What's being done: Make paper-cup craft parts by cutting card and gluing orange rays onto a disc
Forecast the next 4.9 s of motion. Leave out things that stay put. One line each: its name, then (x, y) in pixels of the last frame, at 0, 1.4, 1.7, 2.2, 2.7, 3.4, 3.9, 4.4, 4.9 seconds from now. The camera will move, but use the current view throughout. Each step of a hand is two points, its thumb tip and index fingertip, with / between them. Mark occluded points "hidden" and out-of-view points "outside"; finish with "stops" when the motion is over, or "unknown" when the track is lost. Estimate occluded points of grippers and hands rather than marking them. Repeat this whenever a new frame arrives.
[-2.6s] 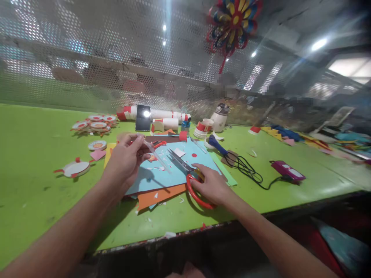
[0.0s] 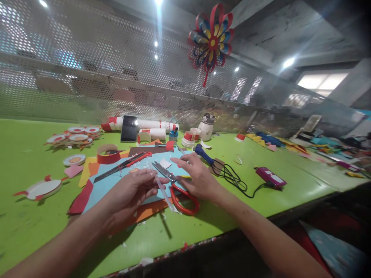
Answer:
translucent hot glue stick: (164, 192) (147, 198) (165, 181) (163, 179) (161, 177) (197, 161) (202, 165) (204, 174) (202, 173)
blue hot glue gun: (202, 153) (206, 138) (174, 145) (164, 146) (157, 147) (156, 150) (154, 147) (158, 148) (155, 145)
left hand: (158, 175)/(155, 177) (162, 167)/(163, 169) (172, 169)/(179, 166) (169, 162)/(177, 162) (164, 160)/(172, 158) (168, 169)/(170, 162) (163, 169)/(170, 164) (166, 170)/(174, 167) (160, 170)/(171, 167)
right hand: (179, 180)/(170, 162) (203, 150)/(203, 149) (176, 163)/(175, 165) (165, 172)/(160, 170) (166, 184)/(154, 184) (187, 164)/(183, 156) (189, 167)/(189, 157) (190, 170)/(191, 168) (191, 172)/(190, 168)

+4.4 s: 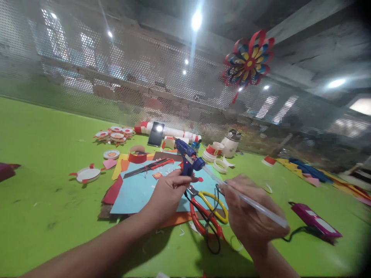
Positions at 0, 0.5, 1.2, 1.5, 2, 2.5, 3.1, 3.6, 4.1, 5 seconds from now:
translucent hot glue stick: (242, 196) (239, 195) (245, 205) (243, 207) (246, 214) (249, 219) (250, 212) (240, 218) (241, 212) (241, 207)
blue hot glue gun: (188, 158) (186, 154) (190, 155) (189, 157) (192, 161) (192, 162) (192, 163) (193, 162) (194, 163) (194, 165)
left hand: (193, 182)/(201, 180) (187, 180)/(199, 179) (187, 182)/(201, 179) (187, 184)/(202, 183) (186, 186)/(202, 186) (186, 186)/(202, 186) (187, 186)/(202, 188) (189, 187)/(206, 190) (189, 186)/(205, 189) (187, 189)/(204, 192)
right hand: (223, 187)/(228, 186) (223, 189)/(225, 186) (222, 195)/(225, 187) (220, 195)/(224, 188) (224, 200)/(233, 194) (226, 200)/(233, 198) (229, 196)/(226, 205) (219, 201)/(224, 196) (219, 195)/(221, 192) (223, 191)/(219, 197)

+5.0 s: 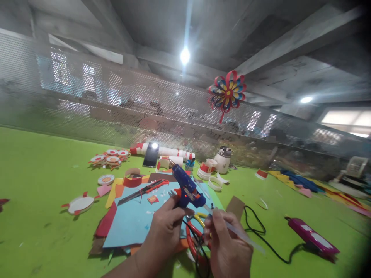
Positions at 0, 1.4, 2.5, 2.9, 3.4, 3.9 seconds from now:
translucent hot glue stick: (231, 227) (228, 230) (228, 225) (227, 220) (230, 227) (234, 200)
blue hot glue gun: (187, 188) (190, 189) (188, 189) (187, 187) (188, 190) (195, 185)
left hand: (182, 212)/(197, 214) (181, 225)/(195, 221) (182, 221)/(196, 222) (182, 219)/(196, 222) (184, 222)/(196, 227) (180, 217)/(188, 219)
right hand: (214, 212)/(212, 219) (211, 215)/(210, 218) (212, 214)/(214, 213) (193, 209)/(192, 202) (186, 198)/(183, 194) (197, 189)/(190, 193)

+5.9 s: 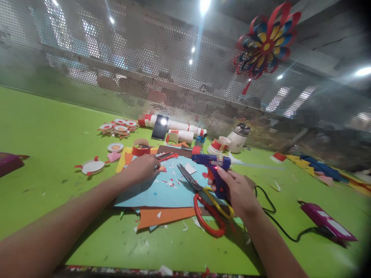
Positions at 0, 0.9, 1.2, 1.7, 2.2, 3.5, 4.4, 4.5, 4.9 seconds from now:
translucent hot glue stick: (256, 165) (270, 164) (238, 173) (225, 181) hidden (230, 180) stops
blue hot glue gun: (215, 165) (246, 152) (232, 157) (230, 163) (235, 168) stops
right hand: (217, 168)/(212, 176) (243, 157)/(245, 154) (234, 163)/(236, 157) (234, 166)/(235, 161) (198, 171)/(194, 169) (204, 170)/(201, 167) (204, 171)/(199, 168) (204, 171)/(199, 169) (199, 171)/(201, 181)

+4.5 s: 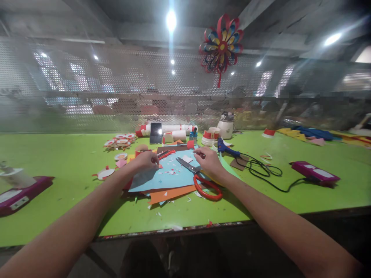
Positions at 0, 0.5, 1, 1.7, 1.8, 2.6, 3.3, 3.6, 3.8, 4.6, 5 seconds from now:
orange card sheet: (171, 195) (171, 195) (171, 195) (171, 195) (171, 195) (170, 195) (190, 135) (183, 154) (179, 156) stops
left hand: (157, 166)/(157, 165) (153, 155)/(150, 158) (132, 143)/(131, 144) unknown
right hand: (196, 155)/(193, 154) (192, 156)/(196, 164) (195, 151)/(195, 158) (193, 158)/(195, 162) (196, 155)/(199, 161) (192, 190)/(187, 189) (203, 157)/(205, 154) (196, 159)/(197, 158) (192, 160)/(194, 160) (190, 169)/(193, 173) (196, 151)/(197, 148)

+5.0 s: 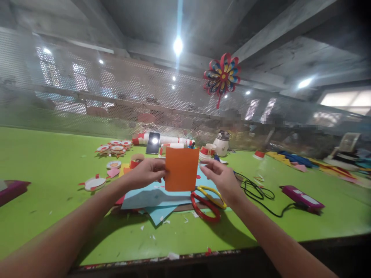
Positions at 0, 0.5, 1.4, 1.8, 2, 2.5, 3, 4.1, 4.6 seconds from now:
orange card sheet: (181, 169) (187, 182) (189, 177) (184, 182) (190, 169) (178, 203) (177, 201) (177, 202) (174, 212)
left hand: (171, 175)/(170, 177) (176, 179)/(180, 180) (170, 155)/(166, 156) (172, 158)/(173, 159) (173, 172)/(177, 171) (161, 231)/(173, 228) (157, 244)/(170, 236) (155, 256)/(164, 252) (159, 248)/(157, 254)
right hand: (200, 167)/(200, 164) (204, 164)/(203, 170) (205, 168)/(202, 172) (202, 167)/(198, 166) (207, 176)/(203, 168) (202, 230)/(194, 222) (202, 236)/(197, 232) (205, 241)/(200, 240) (197, 236)/(197, 243)

